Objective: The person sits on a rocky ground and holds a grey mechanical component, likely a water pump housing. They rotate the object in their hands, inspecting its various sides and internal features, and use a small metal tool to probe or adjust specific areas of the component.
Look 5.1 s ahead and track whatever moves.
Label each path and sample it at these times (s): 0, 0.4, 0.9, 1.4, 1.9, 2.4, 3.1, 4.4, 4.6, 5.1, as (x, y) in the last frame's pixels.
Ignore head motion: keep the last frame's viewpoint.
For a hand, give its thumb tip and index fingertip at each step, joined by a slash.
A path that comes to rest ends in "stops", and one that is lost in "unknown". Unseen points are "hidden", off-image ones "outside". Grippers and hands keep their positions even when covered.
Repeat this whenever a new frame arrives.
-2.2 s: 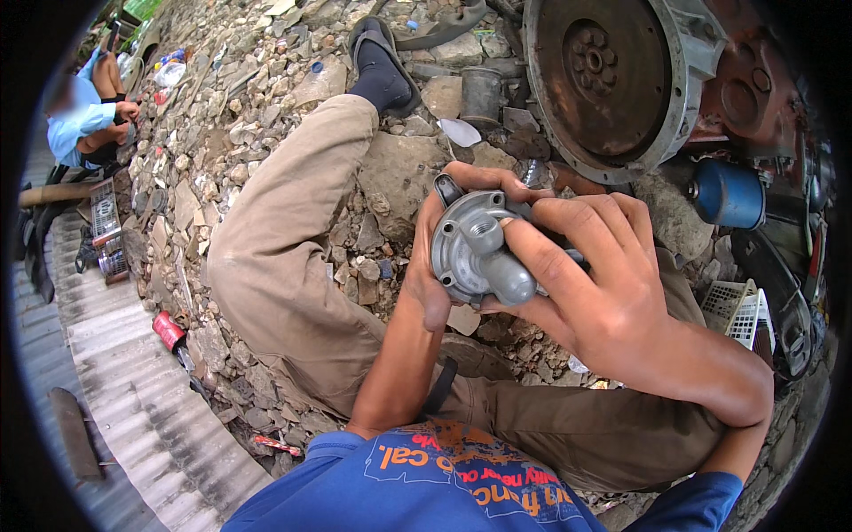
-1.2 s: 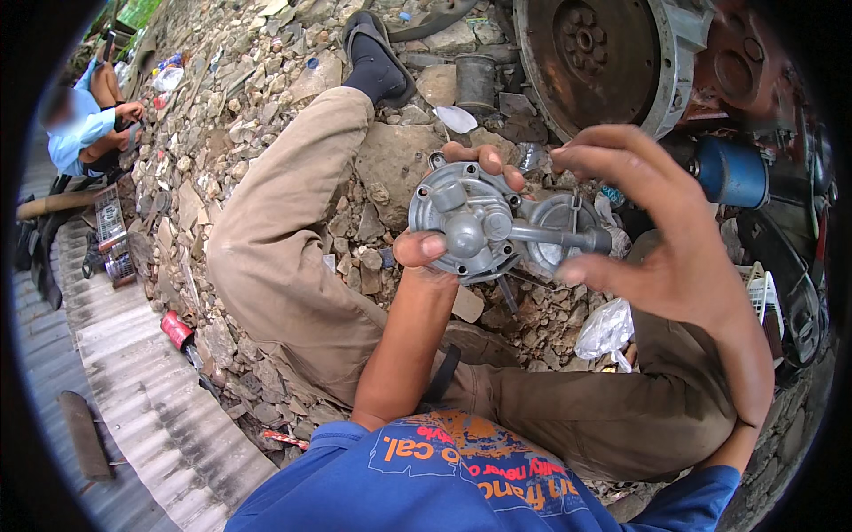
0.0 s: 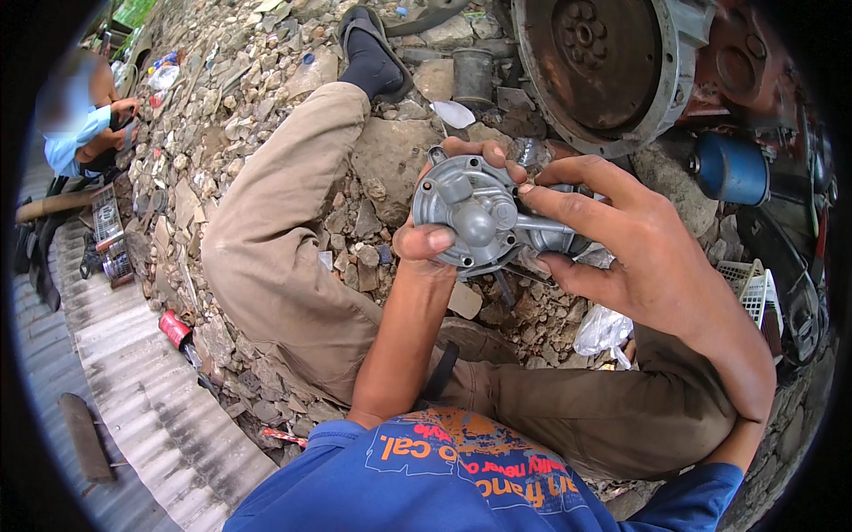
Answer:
grey metal pump housing: (487, 217) (484, 224) (485, 225) (485, 226) (475, 225) (474, 208) (398, 211) (351, 222) (365, 227) (397, 240)
small metal screw: hidden hidden hidden hidden hidden hidden hidden (451, 169) (467, 178) (427, 255)
left hand: (436, 246)/(460, 134) (446, 259)/(463, 138) (453, 263)/(475, 145) (447, 265)/(465, 146) (414, 264)/(434, 142) (419, 242)/(439, 134) (377, 219)/(383, 178) (319, 238)/(330, 192) (331, 240)/(351, 189) (375, 253)/(399, 193)
right hand: (565, 263)/(536, 196) (565, 269)/(538, 202) (573, 277)/(534, 214) (574, 282)/(538, 218) (576, 309)/(581, 126) (575, 305)/(612, 97) (539, 236)/(540, 223) (450, 177)/(457, 167) (471, 196)/(472, 178) (457, 264)/(444, 247)

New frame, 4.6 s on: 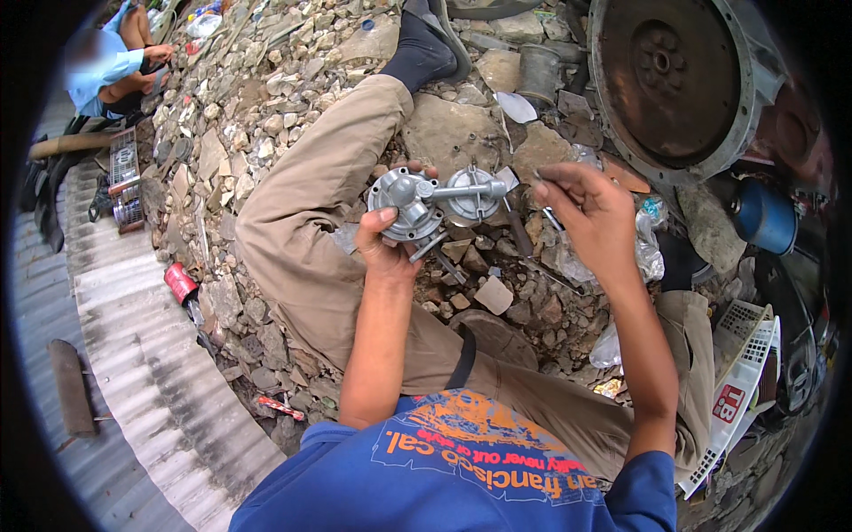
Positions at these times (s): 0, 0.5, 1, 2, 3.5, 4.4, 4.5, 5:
grey metal pump housing: (423, 205) (467, 225) (483, 231) (493, 290) (493, 272) (493, 266) (494, 267) (492, 278)
small metal screw: (538, 174) (497, 245) (510, 251) (596, 268) (537, 298) hidden hidden hidden
left hand: (388, 212)/(412, 163) (446, 234)/(470, 176) (460, 239)/(486, 178) (430, 310)/(475, 213) (458, 289)/(483, 199) (461, 289)/(482, 196) (463, 292)/(483, 197) (434, 306)/(468, 203)
right hand: (539, 193)/(542, 176) (523, 260)/(519, 241) (526, 261)/(530, 241) (603, 281)/(605, 258) (557, 313)/(560, 292) (543, 315)/(544, 285) (542, 313)/(546, 287) (542, 338)/(543, 309)

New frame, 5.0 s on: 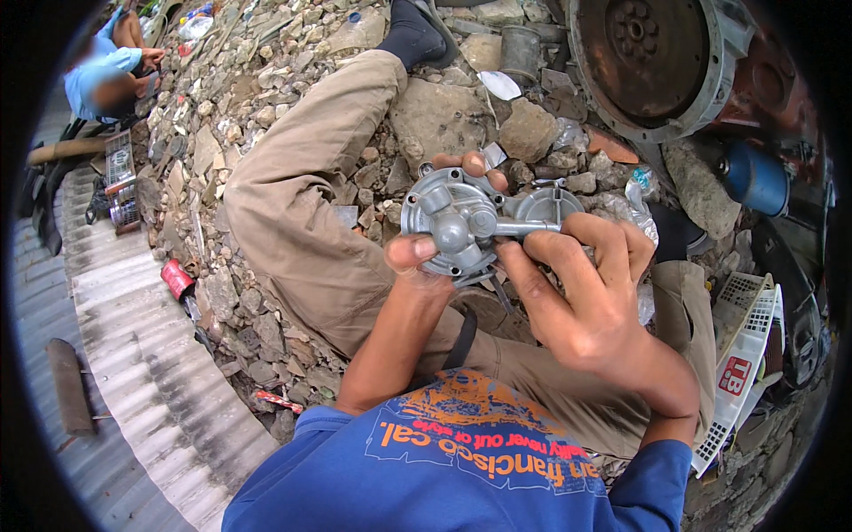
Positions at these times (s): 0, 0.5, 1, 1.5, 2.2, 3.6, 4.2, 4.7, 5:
grey metal pump housing: (473, 223) (472, 221) (469, 232) (474, 233) (482, 231) (488, 223) (490, 225) (484, 226) (482, 222)
small metal screw: hidden (589, 233) (579, 218) (581, 217) (585, 208) (594, 194) (596, 200) (590, 209) (585, 231)
left hand: (416, 256)/(444, 153) (427, 249)/(445, 151) (413, 267)/(440, 160) (412, 266)/(453, 164) (419, 252)/(454, 156) (438, 238)/(466, 153) (440, 239)/(466, 155) (430, 245)/(459, 159) (423, 242)/(448, 154)
right hand: (530, 286)/(527, 251) (574, 236)/(586, 207) (582, 240)/(596, 201) (581, 241)/(599, 196) (590, 226)/(601, 186) (598, 214)/(604, 175) (598, 221)/(608, 182) (589, 228)/(606, 190) (569, 235)/(590, 210)

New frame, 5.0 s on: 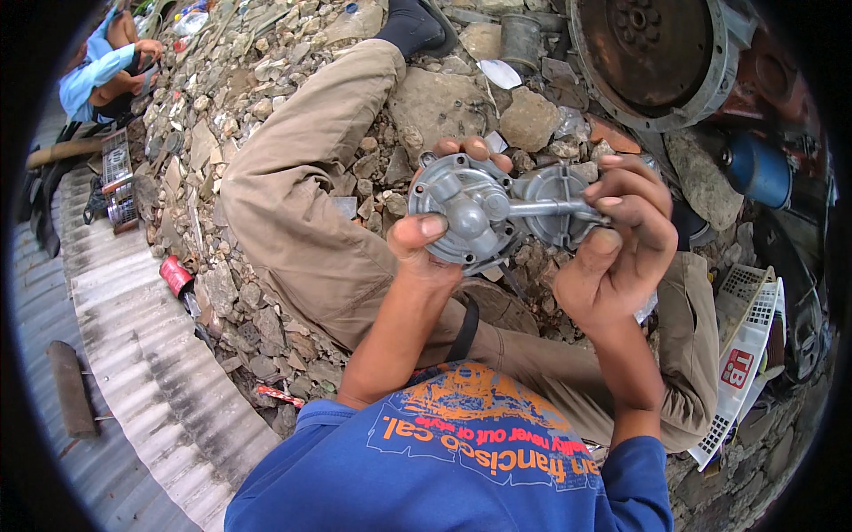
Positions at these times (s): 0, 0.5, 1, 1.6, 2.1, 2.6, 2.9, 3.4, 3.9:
grey metal pump housing: (486, 210) (468, 204) (465, 200) (465, 202) (475, 210) (481, 218) (487, 226) (486, 222) (492, 221)
small metal screw: (592, 219) (505, 223) (497, 216) (499, 222) hidden hidden hidden hidden hidden
left hand: (426, 231)/(450, 141) (422, 222)/(440, 134) (427, 218)/(439, 134) (426, 219)/(443, 136) (439, 223)/(463, 146) (448, 230)/(471, 160) (454, 236)/(479, 166) (450, 225)/(487, 165) (444, 220)/(485, 161)
right hand: (576, 224)/(597, 197) (524, 243)/(525, 211) (519, 232)/(519, 213) (527, 238)/(520, 214) (538, 248)/(537, 224) (549, 261)/(536, 236) (544, 268)/(533, 244) (532, 264)/(530, 246) (531, 264)/(538, 204)

